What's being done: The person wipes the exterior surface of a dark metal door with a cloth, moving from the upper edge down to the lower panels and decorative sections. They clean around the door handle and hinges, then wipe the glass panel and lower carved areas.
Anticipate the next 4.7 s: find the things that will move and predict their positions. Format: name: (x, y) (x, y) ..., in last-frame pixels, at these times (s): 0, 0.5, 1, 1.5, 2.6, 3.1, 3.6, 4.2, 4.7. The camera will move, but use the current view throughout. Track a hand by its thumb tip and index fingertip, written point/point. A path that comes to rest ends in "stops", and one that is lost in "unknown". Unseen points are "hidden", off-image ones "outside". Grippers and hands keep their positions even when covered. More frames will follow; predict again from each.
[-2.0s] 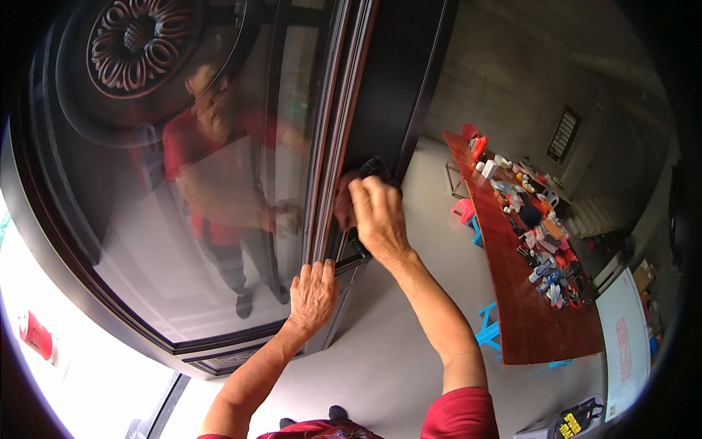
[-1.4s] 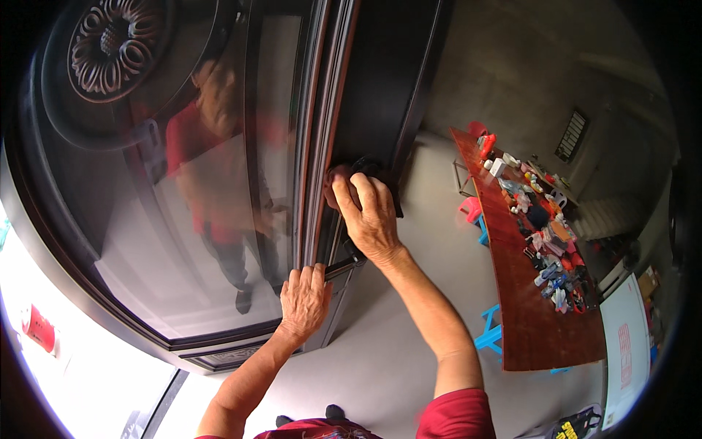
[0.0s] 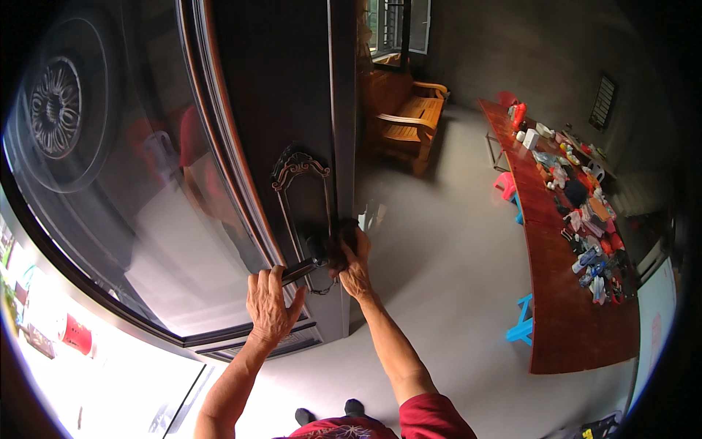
dark brown cloth: (343, 246) (315, 239) (304, 249) (299, 255) (221, 161) (243, 181) (214, 133) (100, 147) (67, 146)
dark metal door with glass panel: (181, 187) (181, 193) (208, 185) (204, 184) (184, 178) (187, 170) (179, 162) (194, 145) (195, 145)
left hand: (298, 289)/(282, 268) (293, 285)/(281, 264) (251, 265)/(271, 257) (266, 264)/(279, 248) (227, 175)/(212, 142) (247, 183)/(225, 147) (209, 114)/(208, 70) (89, 143)/(73, 116) (69, 148)/(47, 132)
right hand: (334, 252)/(336, 236) (325, 239)/(323, 230) (274, 286)/(272, 275) (297, 264)/(314, 241) (356, 153)/(383, 134) (351, 162)/(369, 149) (355, 165)/(367, 156) (370, 164)/(378, 156) (373, 164)/(378, 157)

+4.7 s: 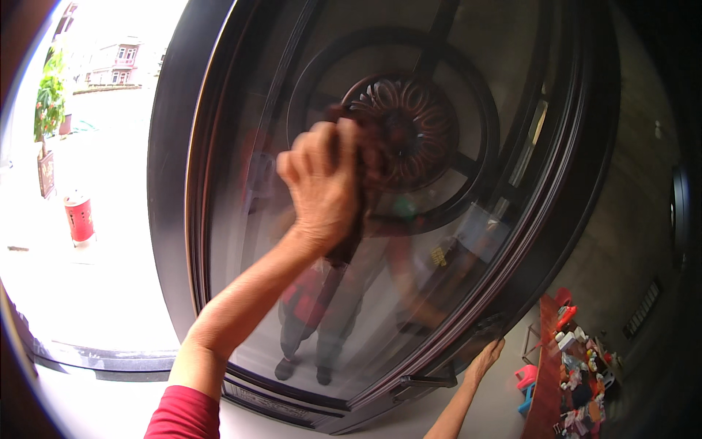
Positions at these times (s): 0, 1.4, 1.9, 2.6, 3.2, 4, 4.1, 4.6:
dark brown cloth: (356, 170) (471, 246) (268, 182) (233, 110) (216, 231) (302, 263) (366, 296) (267, 295)
dark metal door with glass panel: (373, 236) (372, 239) (373, 230) hidden hidden (358, 249) (358, 253) (351, 256)
left hand: (346, 168)/(350, 128) (462, 257)/(484, 227) (273, 174)/(256, 132) (251, 99)/(225, 55) (241, 223)/(199, 199) (342, 251)/(321, 233) (396, 303)/(399, 274) (286, 293)/(273, 276)

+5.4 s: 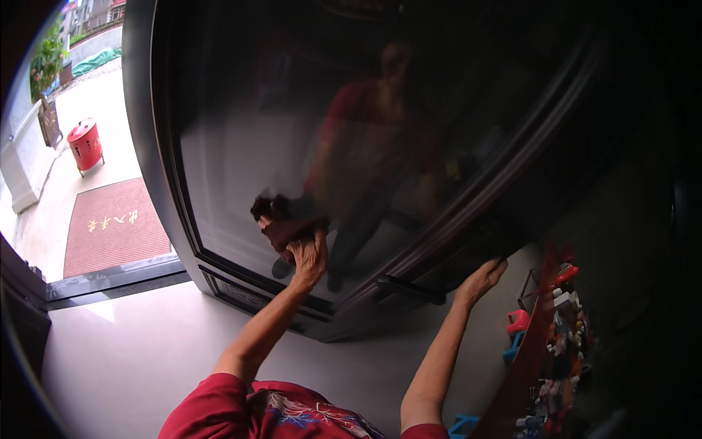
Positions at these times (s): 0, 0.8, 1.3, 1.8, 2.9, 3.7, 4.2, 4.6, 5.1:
dark brown cloth: (287, 222) (353, 208) (328, 272) (314, 306) (440, 399) (509, 358) (666, 195) (556, 283) (609, 245)
dark metal door with glass panel: (351, 137) (376, 186) (330, 198) (322, 232) (420, 285) (395, 234) (401, 221) (399, 224) (399, 218)
left hand: (322, 233)/(310, 220) (381, 233)/(394, 207) (341, 272)/(335, 252) (310, 295)/(320, 302) (424, 403)/(417, 386) (407, 355)/(410, 353) (411, 359)/(412, 360) stops
right hand: (500, 258)/(502, 252) (490, 253)/(492, 250) (499, 265)/(501, 260) (504, 307)/(505, 300) (465, 389)/(469, 371) (497, 347)/(519, 356) unknown

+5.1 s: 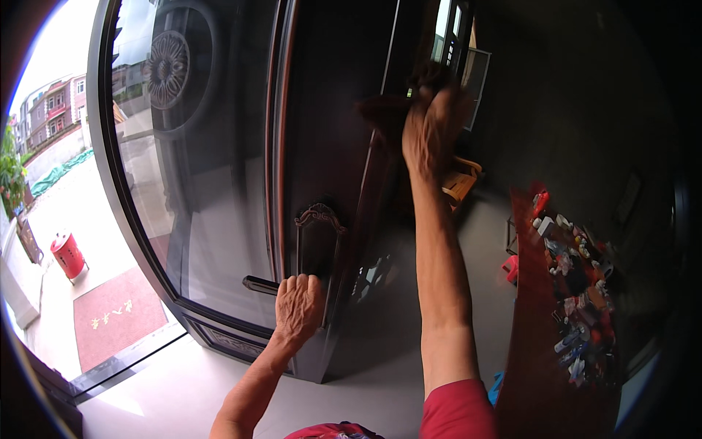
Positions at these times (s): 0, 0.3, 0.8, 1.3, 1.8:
dark brown cloth: (408, 110) (359, 246) (370, 284) (330, 208) (351, 213)
dark metal door with glass panel: (236, 176) (241, 179) (238, 181) (246, 217) (237, 197)
left hand: (320, 291)/(313, 288) (317, 296)/(309, 288) (303, 297)/(290, 284) (295, 283)/(281, 271) (288, 271)/(276, 262)
right hand: (416, 94)/(441, 76) (356, 230)/(362, 205) (374, 266)/(365, 264) (326, 189)/(318, 181) (321, 200)/(335, 177)

